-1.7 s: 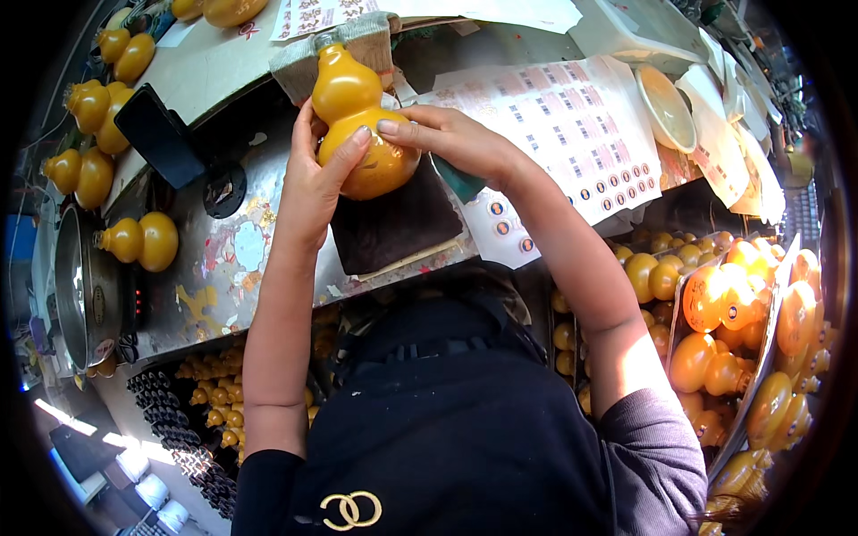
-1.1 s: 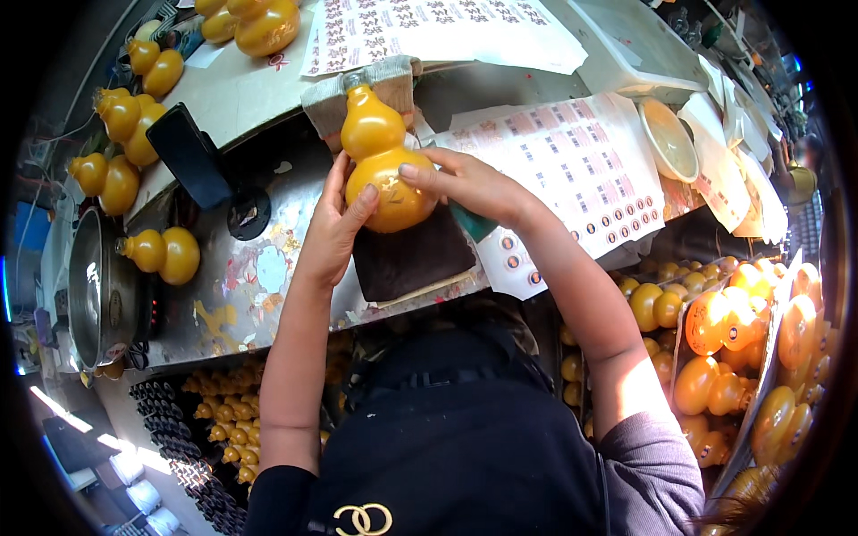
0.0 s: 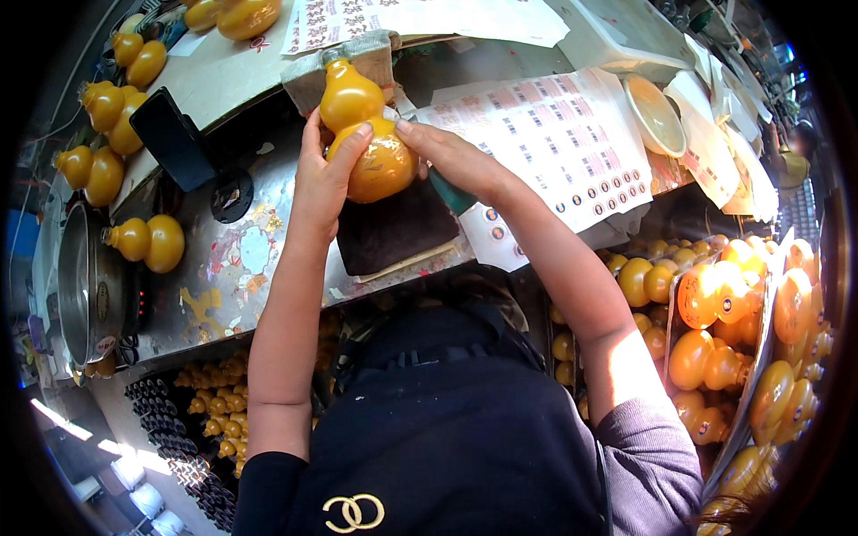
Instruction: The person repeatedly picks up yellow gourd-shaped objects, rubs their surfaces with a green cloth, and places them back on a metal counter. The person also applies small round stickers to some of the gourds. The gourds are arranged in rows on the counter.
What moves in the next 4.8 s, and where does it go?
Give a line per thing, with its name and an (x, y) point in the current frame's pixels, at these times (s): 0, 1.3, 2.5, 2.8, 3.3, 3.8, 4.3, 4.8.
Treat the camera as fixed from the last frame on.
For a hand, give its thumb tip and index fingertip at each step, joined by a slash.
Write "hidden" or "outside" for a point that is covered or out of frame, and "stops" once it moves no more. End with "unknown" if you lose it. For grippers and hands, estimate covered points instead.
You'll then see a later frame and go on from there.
green flat scraper pad: (453, 193) (462, 218) (447, 159) (401, 127) (418, 129) (394, 178) (367, 214) (374, 97)
left hand: (362, 124)/(338, 103) (336, 163)/(334, 135) (325, 151)/(327, 125) (364, 172)/(336, 133) (336, 146)/(330, 121) (327, 143)/(340, 123) (331, 144)/(347, 125) (352, 139)/(334, 109)
right hand: (399, 128)/(390, 140) (402, 180)/(393, 139) (453, 103)/(429, 121) (389, 126)/(388, 105) (414, 118)/(420, 108) (397, 195)/(385, 173) (362, 227)/(348, 205) (363, 99)/(370, 74)

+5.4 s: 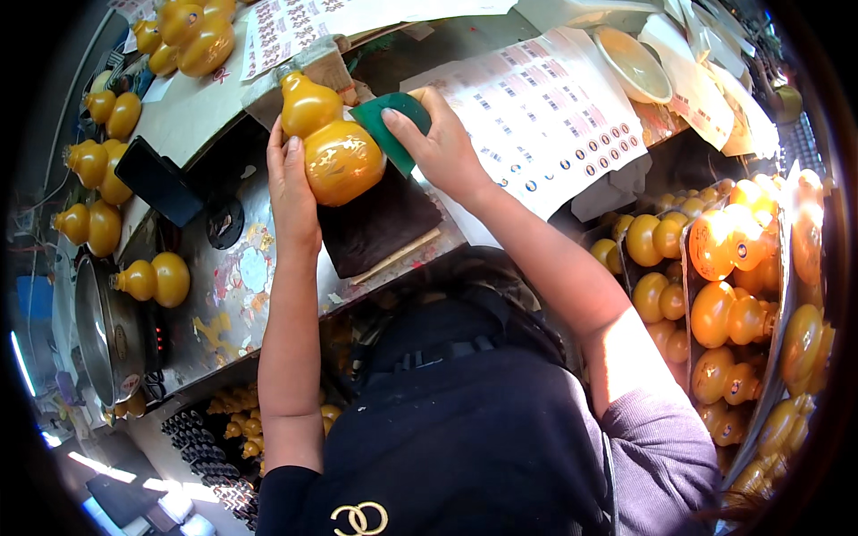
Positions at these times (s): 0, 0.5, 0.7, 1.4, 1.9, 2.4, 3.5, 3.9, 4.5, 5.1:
yellow gourd-shaped bottle: (331, 142) (328, 144) (333, 142) (349, 141) (344, 147) (341, 142) (194, 123) (115, 81) (157, 74) (157, 74)
green flat scraper pad: (390, 126) (407, 123) (377, 171) (324, 117) (365, 239) (417, 223) (485, 218) (466, 215) (464, 206) (460, 216)
left hand: (293, 136)/(291, 116) (280, 146)/(289, 120) (292, 150)/(300, 124) (298, 154)/(309, 130) (293, 106)/(284, 81) (296, 87)/(298, 83) (141, 108)/(141, 115) (88, 58)/(85, 62) (120, 65)/(115, 65) (84, 151)/(82, 158)
right hand: (390, 116)/(405, 108) (405, 114)/(422, 100) (383, 181)/(374, 163) (313, 117)/(315, 91) (402, 247)/(373, 242) (426, 235)/(415, 218) (494, 211)/(491, 190) (471, 207)/(469, 193) (469, 200)/(466, 182) (464, 207)/(464, 190)

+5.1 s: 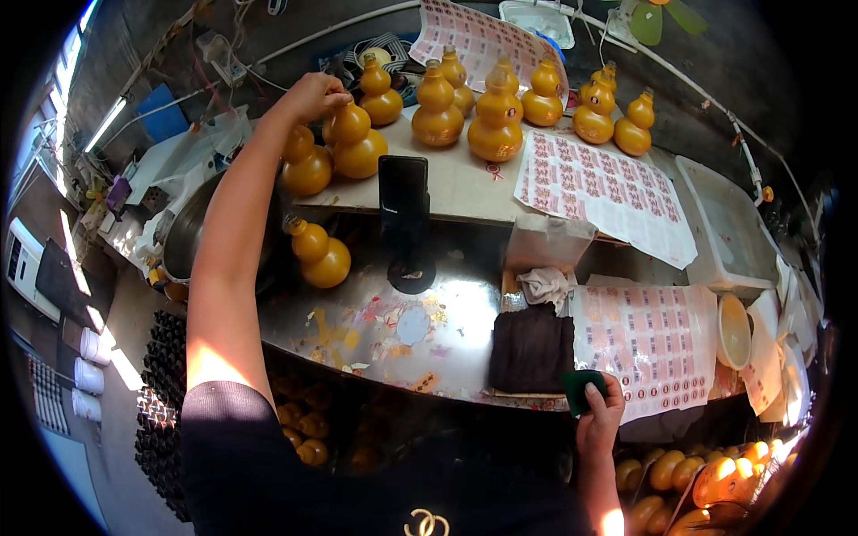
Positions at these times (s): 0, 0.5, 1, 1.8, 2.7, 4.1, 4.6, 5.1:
yellow gourd-shaped bottle: (355, 142) (247, 112) (204, 215) (203, 232) (375, 249) (546, 299) (540, 298) (527, 298)
green flat scraper pad: (582, 391) (584, 392) (575, 385) (571, 389) (555, 415) (598, 442) (644, 417) (678, 320)
left hand: (348, 99)/(339, 100) (217, 69)/(217, 72) (198, 192)/(194, 185) (206, 221)/(206, 213) (309, 163)/(295, 167) (539, 335)/(543, 283) (533, 335)/(533, 280) (528, 340)/(513, 283)
right hand: (589, 388)/(594, 376) (593, 389)/(598, 374) (582, 381)/(587, 368) (579, 387)/(584, 373) (552, 363)/(553, 345) (620, 408)/(624, 389) (666, 378)/(667, 364) (678, 294)/(680, 279)

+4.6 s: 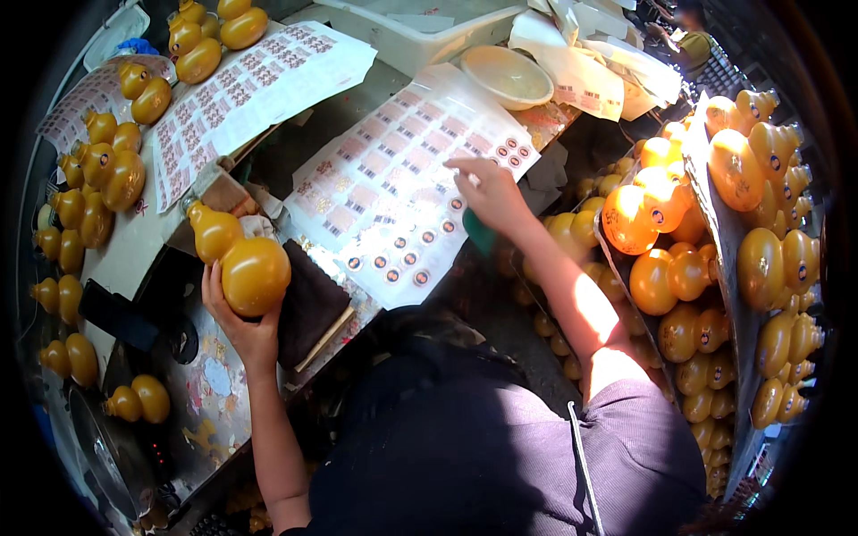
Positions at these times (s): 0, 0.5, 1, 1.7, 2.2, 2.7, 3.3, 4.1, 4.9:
green flat scraper pad: (479, 232) (437, 116) (455, 105) (378, 208) (307, 237) (345, 284) (339, 291) (341, 281) (344, 290)
clear barcode decal: hidden hidden (410, 98) (275, 233) (251, 279) (263, 275) stops
left hand: (278, 289)/(216, 262) (283, 296)/(219, 274) (285, 301)/(225, 275) (281, 293)/(205, 264) (246, 288)/(216, 255) (254, 290)/(226, 261) (248, 293)/(229, 262) stops
right hand: (461, 181)/(450, 167) (413, 97)/(405, 83) (417, 91)/(422, 89) (300, 230)/(301, 225) (241, 273)/(238, 254) (258, 269)/(277, 246) (259, 267)/(280, 241) (267, 270)/(283, 238) (273, 280)/(283, 238)

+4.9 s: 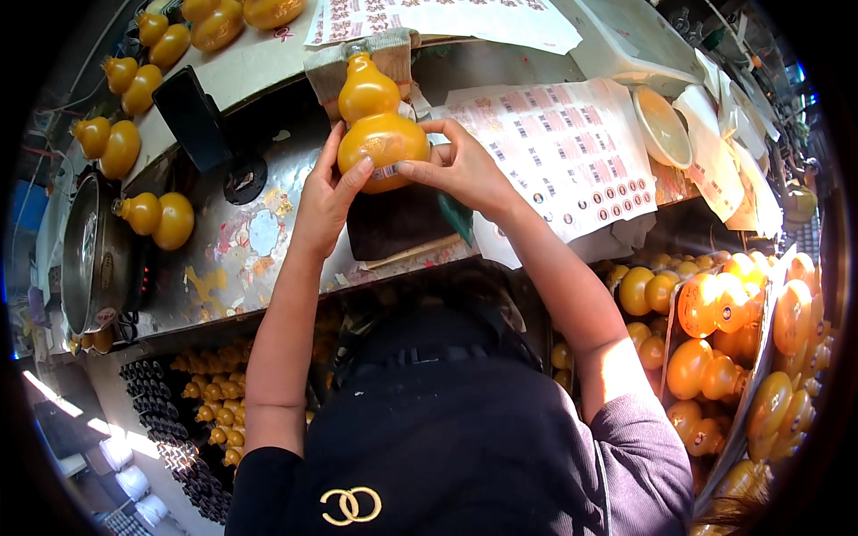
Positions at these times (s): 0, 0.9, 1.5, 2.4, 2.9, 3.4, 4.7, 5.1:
green flat scraper pad: (457, 217) (453, 219) (455, 218) (466, 167) (424, 185) (469, 166) (461, 207) (459, 200)
left hand: (369, 159)/(348, 126) (376, 167)/(348, 125) (375, 171)/(346, 126) (358, 148)/(352, 125) (361, 148)/(356, 127) (379, 136)/(351, 115) (345, 131)/(350, 118) (366, 128)/(354, 113)
right hand: (401, 168)/(420, 138) (400, 167)/(419, 139) (403, 169)/(420, 139) (462, 117)/(443, 127) (421, 183)/(435, 179) (474, 130)/(462, 141) (408, 135)/(405, 150) (399, 125)/(399, 144)

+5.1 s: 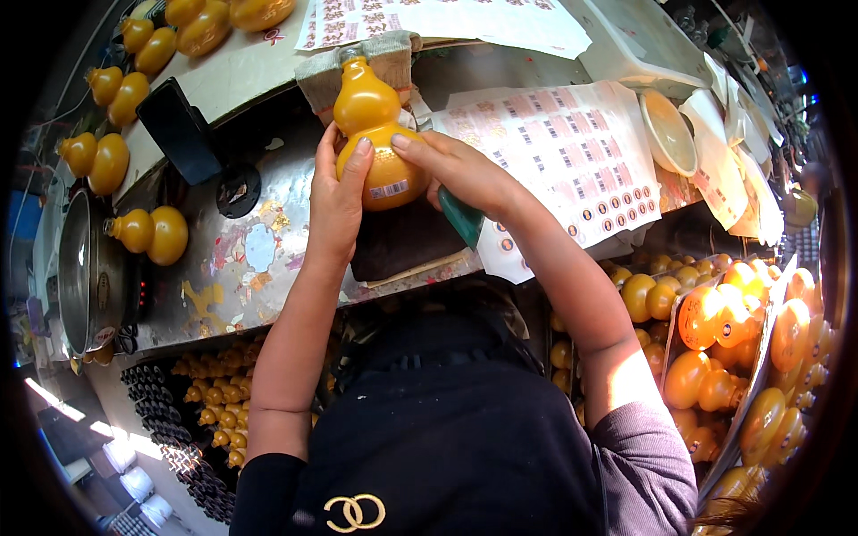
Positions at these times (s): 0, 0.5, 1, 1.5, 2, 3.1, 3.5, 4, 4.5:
green flat scraper pad: (461, 216) (444, 229) (441, 233) (451, 238) (453, 238) (442, 232) (480, 181) (448, 151) (386, 100)
left hand: (362, 141)/(349, 121) (345, 147)/(335, 120) (348, 161)/(335, 121) (378, 184)/(330, 125) (362, 166)/(332, 121) (359, 153)/(341, 122) (340, 149)/(342, 119) (356, 134)/(347, 108) (342, 137)/(349, 111)
right hand: (398, 139)/(398, 155) (408, 141)/(415, 130) (409, 151)/(417, 128) (397, 176)/(416, 132) (397, 171)/(417, 132) (403, 144)/(409, 140) (481, 125)/(450, 149) (453, 111)/(447, 114) (381, 97)/(387, 68)

